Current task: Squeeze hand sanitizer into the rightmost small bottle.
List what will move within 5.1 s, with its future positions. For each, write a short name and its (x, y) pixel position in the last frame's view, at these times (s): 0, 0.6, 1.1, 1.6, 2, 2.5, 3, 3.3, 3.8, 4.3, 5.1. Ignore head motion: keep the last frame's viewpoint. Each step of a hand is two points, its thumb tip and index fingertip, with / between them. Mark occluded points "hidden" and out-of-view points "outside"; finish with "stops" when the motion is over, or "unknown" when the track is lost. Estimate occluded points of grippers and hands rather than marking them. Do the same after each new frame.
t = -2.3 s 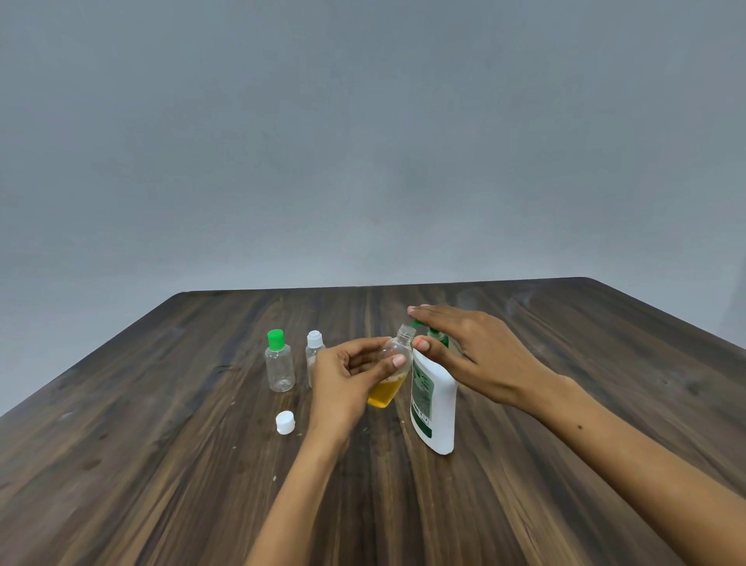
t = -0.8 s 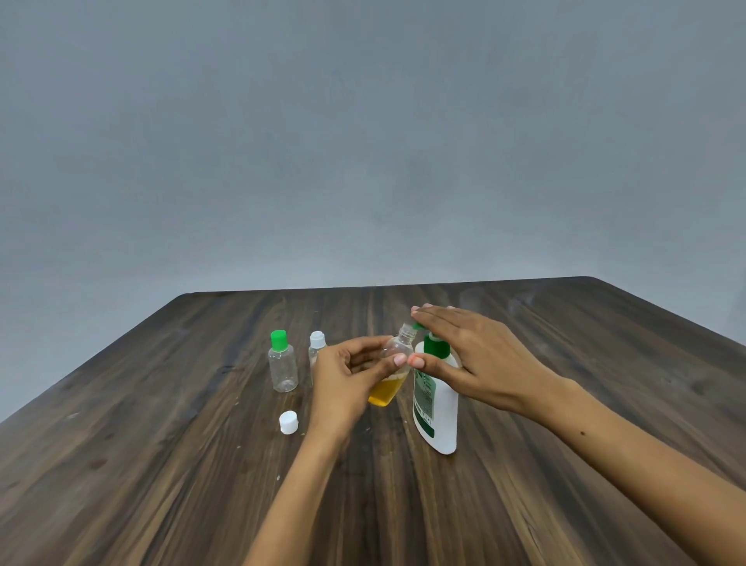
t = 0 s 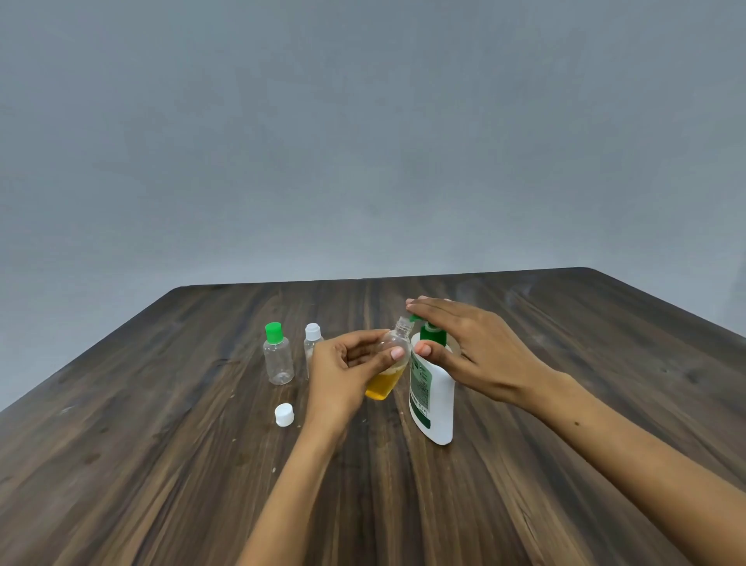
right hand: (417, 339)/(403, 301) (417, 329)/(403, 294) (417, 332)/(403, 301) (423, 326)/(404, 293) (424, 328)/(406, 290) (416, 332)/(404, 297) (415, 334)/(404, 302) (419, 324)/(403, 295) (417, 328)/(404, 299) (418, 325)/(404, 291) (418, 322)/(402, 292)

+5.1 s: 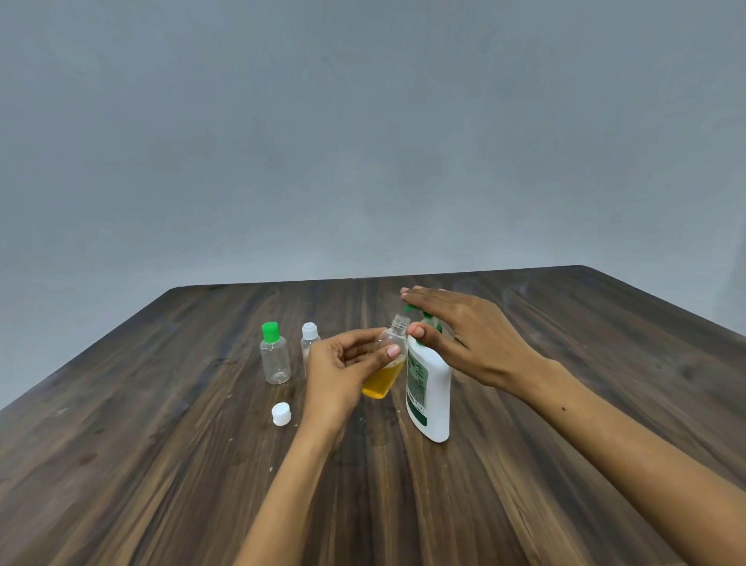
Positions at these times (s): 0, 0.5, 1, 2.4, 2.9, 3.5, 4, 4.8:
right hand: (413, 320)/(398, 291) (411, 322)/(399, 295) (409, 327)/(398, 301) (403, 332)/(401, 292) (401, 336)/(399, 296) (405, 332)/(401, 298) (407, 326)/(397, 295) (412, 331)/(401, 284)

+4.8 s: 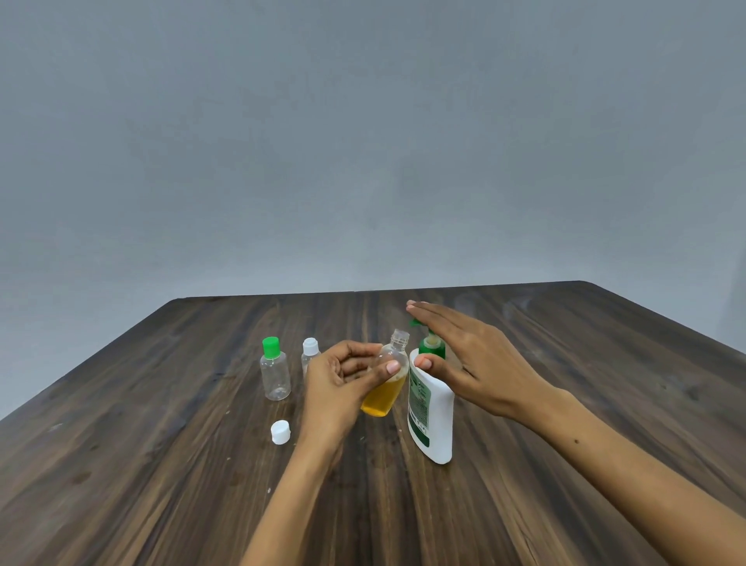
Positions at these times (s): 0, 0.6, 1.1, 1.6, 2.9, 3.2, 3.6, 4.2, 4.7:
right hand: (416, 351)/(405, 301) (412, 354)/(403, 308) stops

